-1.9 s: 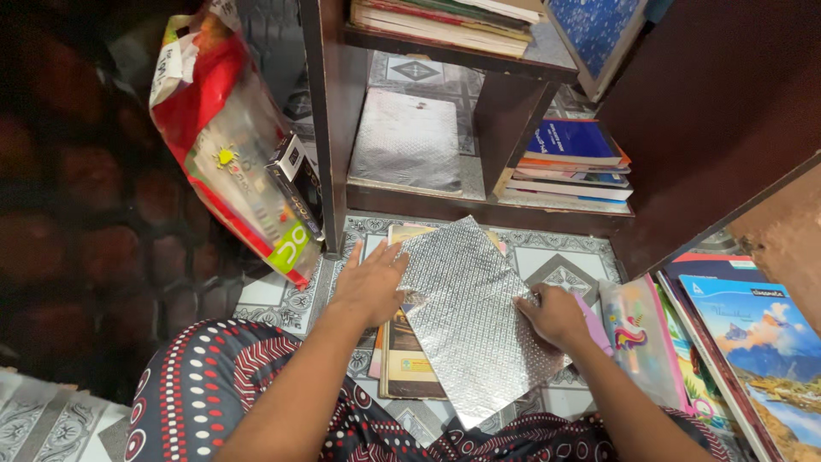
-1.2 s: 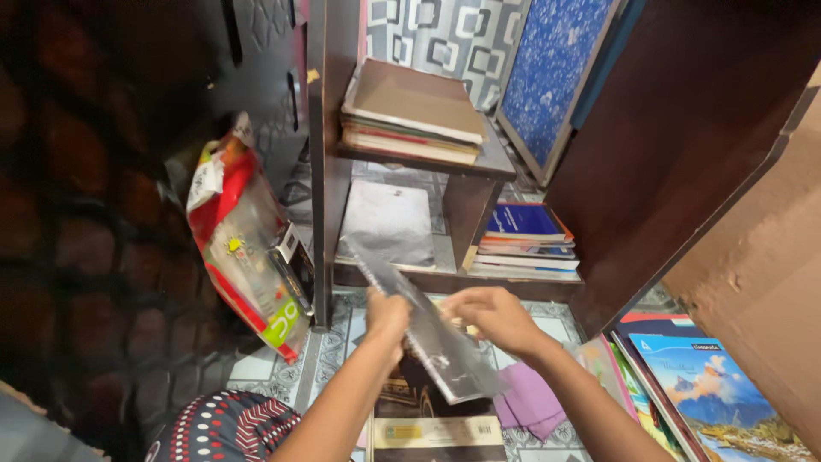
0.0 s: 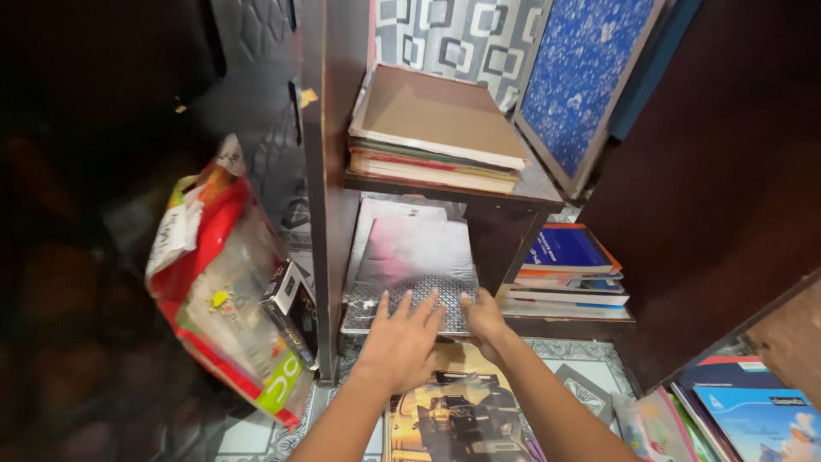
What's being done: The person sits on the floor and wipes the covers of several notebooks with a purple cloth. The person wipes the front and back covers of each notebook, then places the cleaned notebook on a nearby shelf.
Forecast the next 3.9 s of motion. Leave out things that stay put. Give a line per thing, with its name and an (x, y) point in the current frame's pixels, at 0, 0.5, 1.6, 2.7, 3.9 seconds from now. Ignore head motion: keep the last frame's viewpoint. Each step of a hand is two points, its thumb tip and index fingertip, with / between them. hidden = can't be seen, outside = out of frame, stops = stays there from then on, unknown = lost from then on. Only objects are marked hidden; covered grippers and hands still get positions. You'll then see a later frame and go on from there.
silver foil-covered notebook: (414, 273) (400, 236) stops
cream notebook with car picture: (457, 421) (457, 421) (457, 421) (467, 422) (537, 407)
purple cloth: (536, 450) (536, 450) (571, 451) (558, 443) outside
left hand: (425, 355)/(435, 306) (406, 298)/(423, 279) (422, 440)/(398, 369) (417, 394)/(405, 362) (439, 373)/(433, 344)
right hand: (461, 296)/(460, 296) (472, 317)/(460, 288) (536, 460)/(545, 416) (567, 435)/(563, 406) (525, 398)/(523, 363)

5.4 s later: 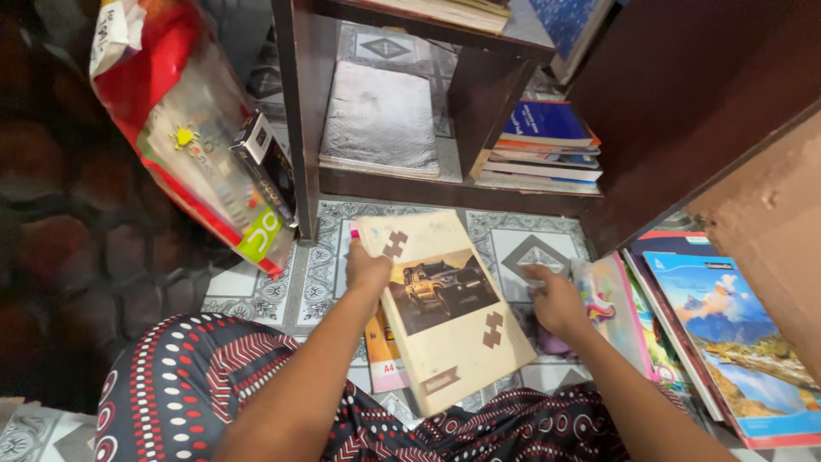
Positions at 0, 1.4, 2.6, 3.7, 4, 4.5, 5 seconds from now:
purple cloth: (554, 339) (444, 337) (425, 338) (430, 236) (408, 262) (432, 290) (462, 309)
left hand: (387, 260)/(368, 247) (385, 295)/(353, 271) (384, 271)/(388, 247) (386, 238)/(387, 203) (387, 245)/(400, 219) (394, 273)/(398, 235) (401, 276)/(403, 235)
right hand: (532, 289)/(525, 264) (441, 346)/(438, 323) (411, 345)/(412, 301) (413, 233)/(430, 208) (385, 271)/(387, 238) (417, 299)/(416, 260) (444, 310)/(451, 270)

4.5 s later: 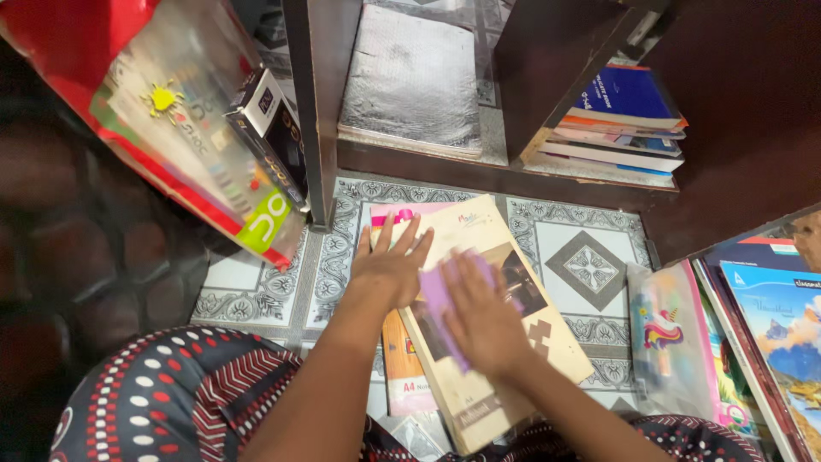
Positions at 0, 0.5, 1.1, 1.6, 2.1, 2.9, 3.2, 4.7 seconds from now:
purple cloth: (467, 305) (500, 330) (516, 341) (533, 329) (498, 292) (478, 336) (435, 300) (451, 332)
left hand: (421, 275)/(430, 230) (428, 278)/(434, 229) (457, 295)/(449, 243) (452, 296)/(416, 225) (433, 265)/(416, 221) (398, 275)/(400, 252) (395, 257)/(402, 257) (464, 295)/(432, 246)
right hand: (446, 311)/(448, 263) (478, 326)/(490, 279) (487, 333)/(510, 290) (519, 312)/(549, 282) (479, 288)/(494, 246) (454, 335)/(483, 288) (395, 305)/(425, 255) (418, 354)/(432, 299)

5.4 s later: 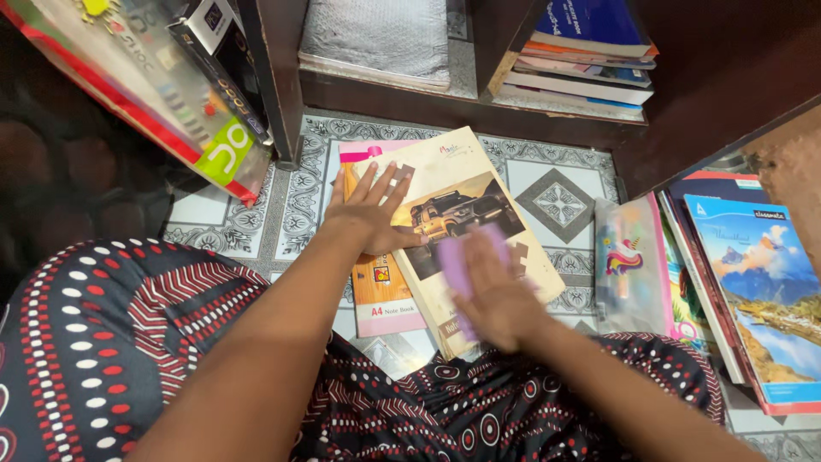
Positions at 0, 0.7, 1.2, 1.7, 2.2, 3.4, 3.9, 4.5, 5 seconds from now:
cream notebook with car picture: (457, 234) (459, 233) (462, 233) (462, 232) (460, 237) (461, 232) (447, 233) (439, 233) (449, 233)
purple cloth: (477, 275) (459, 234) (417, 166) (487, 163) (454, 173) (468, 244) (500, 234) (503, 252) (447, 243)
left hand: (425, 243)/(406, 176) (383, 189)/(366, 148) (388, 188)/(359, 152) (393, 190)/(366, 151) (393, 187)/(366, 148) (430, 290)/(421, 191) (406, 293)/(417, 200) (405, 296)/(412, 198) (396, 187)/(379, 143)
right hand: (455, 292)/(472, 244) (440, 242)/(455, 197) (394, 172)/(414, 134) (470, 160)/(491, 131) (435, 176)/(452, 140) (440, 253)/(464, 210) (474, 240)/(505, 204) (482, 258)/(499, 214) (434, 268)/(444, 220)

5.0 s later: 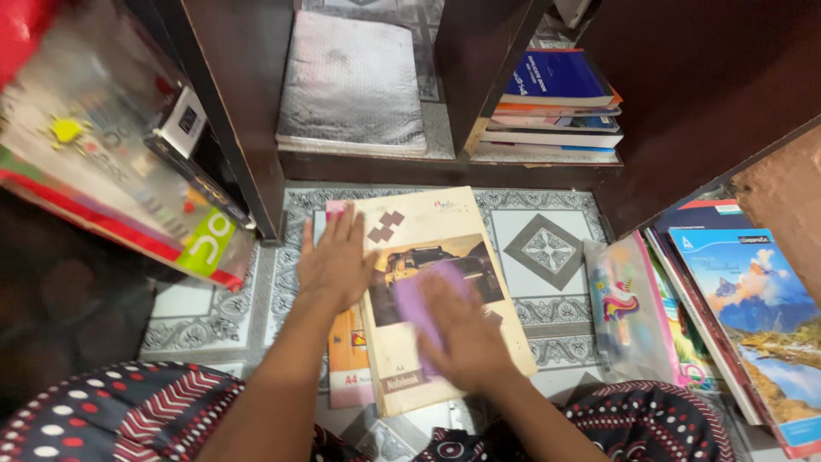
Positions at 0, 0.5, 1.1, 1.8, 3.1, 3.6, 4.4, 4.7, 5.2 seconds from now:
cream notebook with car picture: (436, 291) (445, 316) (455, 330) (460, 335) (460, 329) (453, 333) (433, 296) (412, 289) (424, 277)
purple cloth: (434, 305) (422, 312) (442, 263) (439, 274) (497, 250) (508, 279) (398, 311) (452, 292) (401, 339)
left hand: (377, 252)/(355, 211) (383, 279)/(366, 231) (394, 310)/(370, 225) (393, 310)/(374, 228) (396, 303)/(376, 232) (393, 303)/(370, 232) (358, 241)/(352, 210) (335, 239)/(325, 204) (366, 266)/(337, 221)
right hand: (423, 333)/(428, 281) (413, 339)/(415, 288) (415, 273)/(441, 235) (414, 280)/(440, 243) (475, 250)/(502, 225) (478, 279)/(503, 247) (383, 353)/(383, 298) (431, 316)/(437, 268) (403, 381)/(381, 328)

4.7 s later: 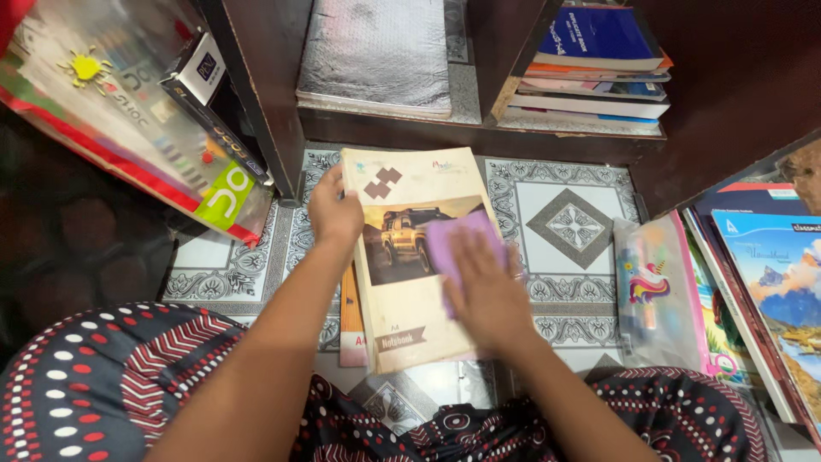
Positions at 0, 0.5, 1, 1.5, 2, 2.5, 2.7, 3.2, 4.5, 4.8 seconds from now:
cream notebook with car picture: (426, 252) (439, 240) (446, 247) (459, 262) (459, 264) (462, 263) (463, 265) (453, 260) stops
purple cloth: (467, 257) (411, 298) (480, 266) (504, 211) (499, 189) (419, 245) (432, 250) (404, 176) (426, 272) (475, 258)
left hand: (352, 193)/(344, 156) (381, 223)/(355, 175) (380, 226)/(370, 182) (403, 246)/(393, 194) (397, 242)/(393, 191) (384, 227)/(386, 183) (438, 228)/(419, 189) (444, 191)/(420, 152) (465, 308)/(447, 257) (503, 299)/(499, 248)
right hand: (443, 278)/(454, 231) (410, 338)/(391, 285) (451, 286)/(470, 244) (471, 214)/(503, 186) (471, 199)/(497, 166) (435, 239)/(445, 201) (493, 261)/(511, 218) (497, 260)/(515, 218) (500, 263)/(521, 224) (495, 284)/(520, 227)

